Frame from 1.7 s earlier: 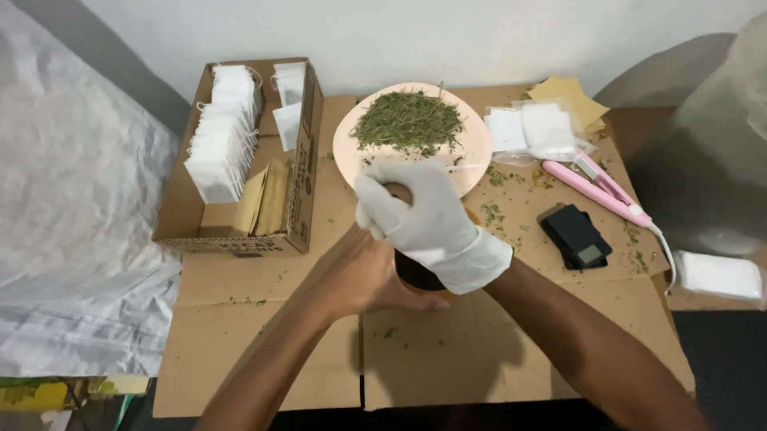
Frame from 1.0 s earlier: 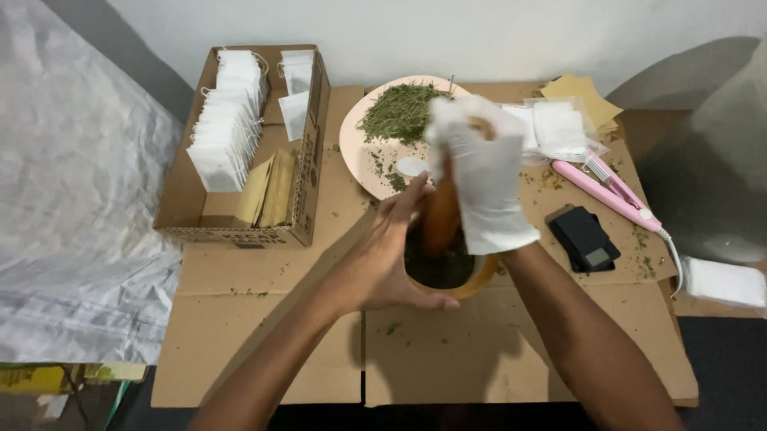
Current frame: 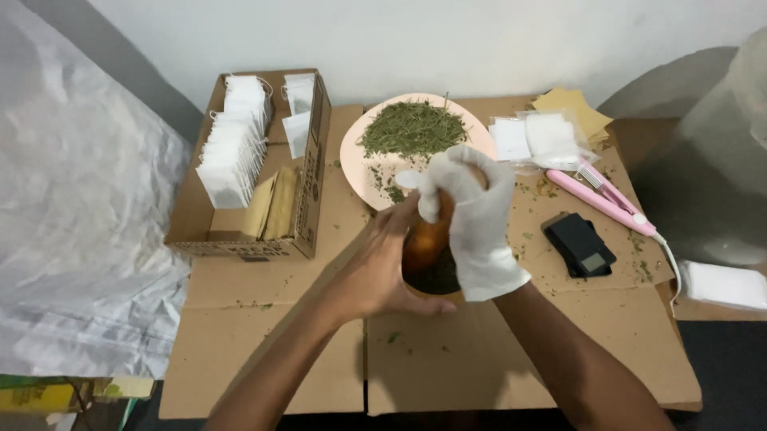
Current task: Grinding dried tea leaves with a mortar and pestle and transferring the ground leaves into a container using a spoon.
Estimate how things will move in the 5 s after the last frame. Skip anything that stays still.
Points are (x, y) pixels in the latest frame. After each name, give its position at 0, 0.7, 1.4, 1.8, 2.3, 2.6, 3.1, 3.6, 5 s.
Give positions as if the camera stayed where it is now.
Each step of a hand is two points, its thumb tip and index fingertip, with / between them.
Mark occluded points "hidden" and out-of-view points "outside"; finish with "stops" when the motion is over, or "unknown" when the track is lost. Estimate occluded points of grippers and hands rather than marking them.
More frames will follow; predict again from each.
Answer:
wooden pestle: (431, 227) (428, 223) (448, 240) (450, 211) (459, 222) (436, 213) (446, 208) (451, 240) (444, 249)
right hand: (431, 162)/(441, 180) (422, 153)/(420, 181) (454, 170)/(450, 199) (473, 128)/(462, 156) (483, 138)/(460, 168) (445, 120)/(431, 150) (411, 127)/(421, 164) (448, 163)/(441, 203) (450, 180)/(444, 218)

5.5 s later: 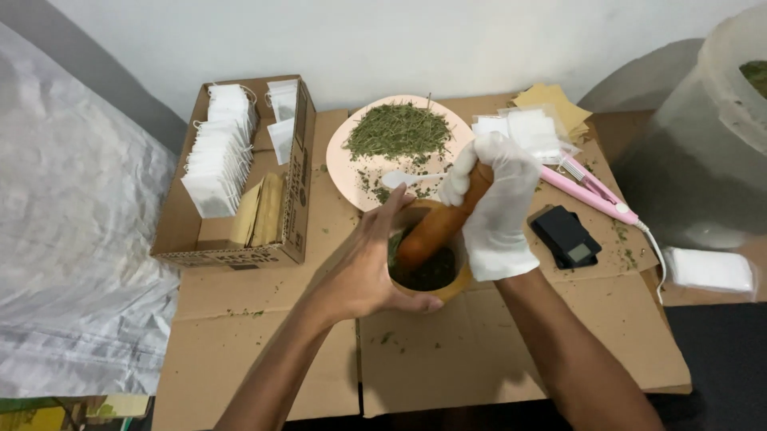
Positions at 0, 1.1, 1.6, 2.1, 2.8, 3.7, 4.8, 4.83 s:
wooden pestle: (446, 217) (458, 225) (429, 220) (426, 231) (416, 231) (435, 226) (444, 234) (441, 230)
left hand: (440, 318)/(402, 188) (437, 315)/(400, 192) (439, 317)/(411, 197) (439, 318)/(401, 184) (438, 313)/(416, 196) (432, 327)/(397, 183) (423, 319)/(388, 181) (423, 319)/(389, 182)
right hand: (475, 145)/(460, 173) (498, 125)/(482, 174) (378, 207)/(380, 216) (430, 151)/(420, 192) (395, 169)/(392, 193) (408, 148)/(409, 190) (422, 181)/(419, 211) (425, 175)/(422, 208)

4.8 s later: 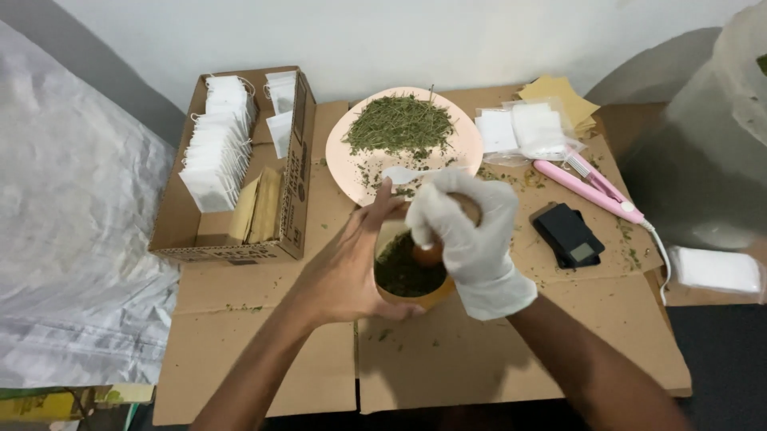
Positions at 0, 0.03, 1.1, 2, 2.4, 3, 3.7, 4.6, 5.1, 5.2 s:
wooden pestle: (437, 239) (435, 235) (416, 233) (399, 221) (353, 181) (321, 197) (310, 188) stops
yellow wooden mortar: (415, 259) (413, 258) (417, 261) (415, 273) (424, 262) (438, 260) (440, 256) (324, 298) (305, 278) (304, 273)
left hand: (419, 319)/(385, 179) (419, 320)/(386, 180) (415, 325)/(383, 183) (433, 253)/(411, 206) (398, 196)/(380, 171) (345, 203)/(329, 187) (379, 215)/(381, 198) (252, 292)/(296, 247) (230, 270)/(274, 226) (230, 266)/(271, 222)
right hand: (417, 182)/(415, 213) (421, 175)/(417, 210) (389, 161)/(394, 201) (433, 149)/(405, 135) (439, 220)/(440, 194) (460, 213)/(455, 191) (469, 209)/(475, 199) (379, 302)/(380, 285) (367, 288)/(359, 266) (362, 277)/(362, 252)

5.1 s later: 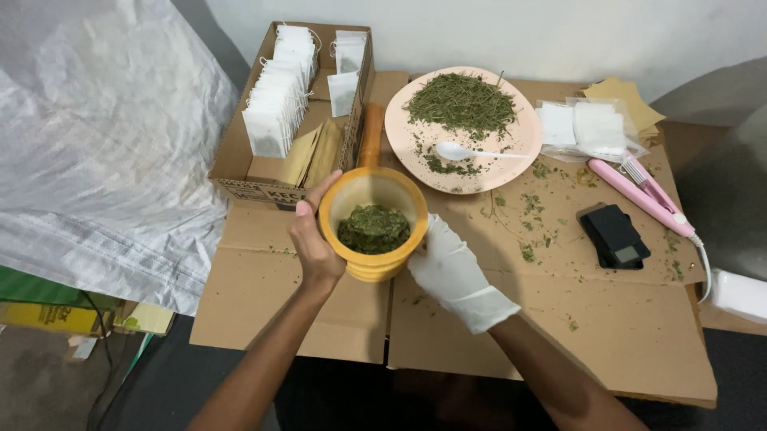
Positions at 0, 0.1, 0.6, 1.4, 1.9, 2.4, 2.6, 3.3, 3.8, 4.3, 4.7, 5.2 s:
yellow wooden mortar: (373, 223) (373, 218) (379, 214) (379, 214) (379, 214) (379, 214) (379, 214) (355, 218) (396, 222) (458, 183) (474, 187) (485, 195)
pink plate of tea leaves: (463, 131) (463, 131) (463, 131) (469, 153) (477, 217) (481, 228) (484, 229) (495, 230) stops
white plastic spoon: (473, 153) (473, 153) (473, 153) (473, 153) (473, 153) (473, 153) (473, 153) (473, 153) (473, 153) (497, 255) (494, 267) (541, 211)
left hand: (298, 206)/(340, 174) (298, 203)/(338, 169) (357, 219)/(381, 186) (443, 246)/(442, 218) (479, 258)/(458, 207) (506, 303)/(488, 242) (499, 269)/(482, 226) (315, 188)/(310, 166) (427, 291)/(351, 169) (467, 250)/(428, 127) (480, 249)/(454, 143) (482, 267)/(485, 158)
right hand: (411, 253)/(406, 231) (408, 242)/(411, 218) (445, 239)/(446, 226) (501, 215)/(498, 209) (513, 260)/(520, 223) (521, 278)/(528, 229) (516, 261)/(525, 211) (385, 225)/(387, 171) (438, 220)/(427, 186) (511, 264)/(515, 257) (512, 270)/(514, 280) (571, 237)/(567, 214)

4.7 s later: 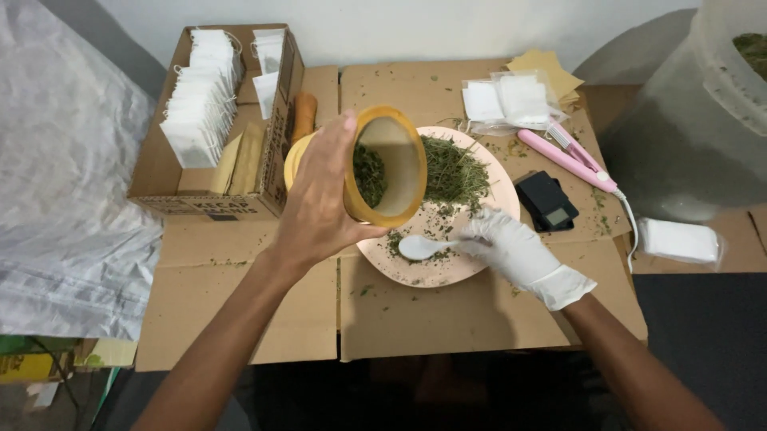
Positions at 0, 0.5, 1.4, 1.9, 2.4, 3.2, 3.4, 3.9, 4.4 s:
yellow wooden mortar: (366, 168) (386, 175) (407, 180) (406, 178) (408, 180) (409, 182) (405, 181) (404, 179) (398, 177)
white plastic spoon: (440, 244) (469, 181) (436, 177) (435, 174) (441, 175) (437, 214) (443, 208) (443, 204) (436, 190)
left hand: (405, 229)/(351, 127) (411, 246)/(392, 138) (419, 246)/(411, 154) (422, 241)/(412, 155) (423, 242)/(422, 161) (424, 237)/(428, 169) (422, 236)/(424, 169) (416, 235)/(425, 171) (411, 227)/(422, 174)
right hand: (453, 245)/(457, 253) (492, 204)/(486, 183) (461, 193)/(457, 187) (437, 188)/(458, 191) (446, 184)/(470, 194) (452, 231)/(444, 220) (461, 229)/(452, 213) (477, 224)/(474, 215) (451, 206)/(447, 204)

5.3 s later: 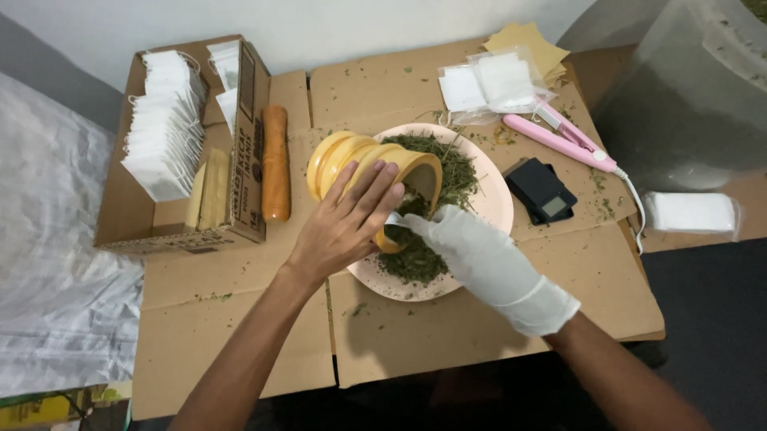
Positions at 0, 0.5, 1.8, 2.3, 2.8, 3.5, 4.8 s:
white plastic spoon: (404, 220) (421, 212) (425, 214) (434, 215) (443, 208) (441, 207) (425, 221)
left hand: (403, 234)/(406, 183) (392, 234)/(408, 181) (409, 227)/(406, 176) (396, 236)/(405, 175) (398, 231)/(410, 170) (407, 222)/(414, 169) (408, 230)/(411, 180)
right hand: (456, 223)/(452, 227) (466, 229)/(431, 216) (447, 224)/(453, 225) (461, 228)/(488, 244) (473, 233)/(474, 214) (469, 241)/(452, 219) (477, 244)/(429, 216)

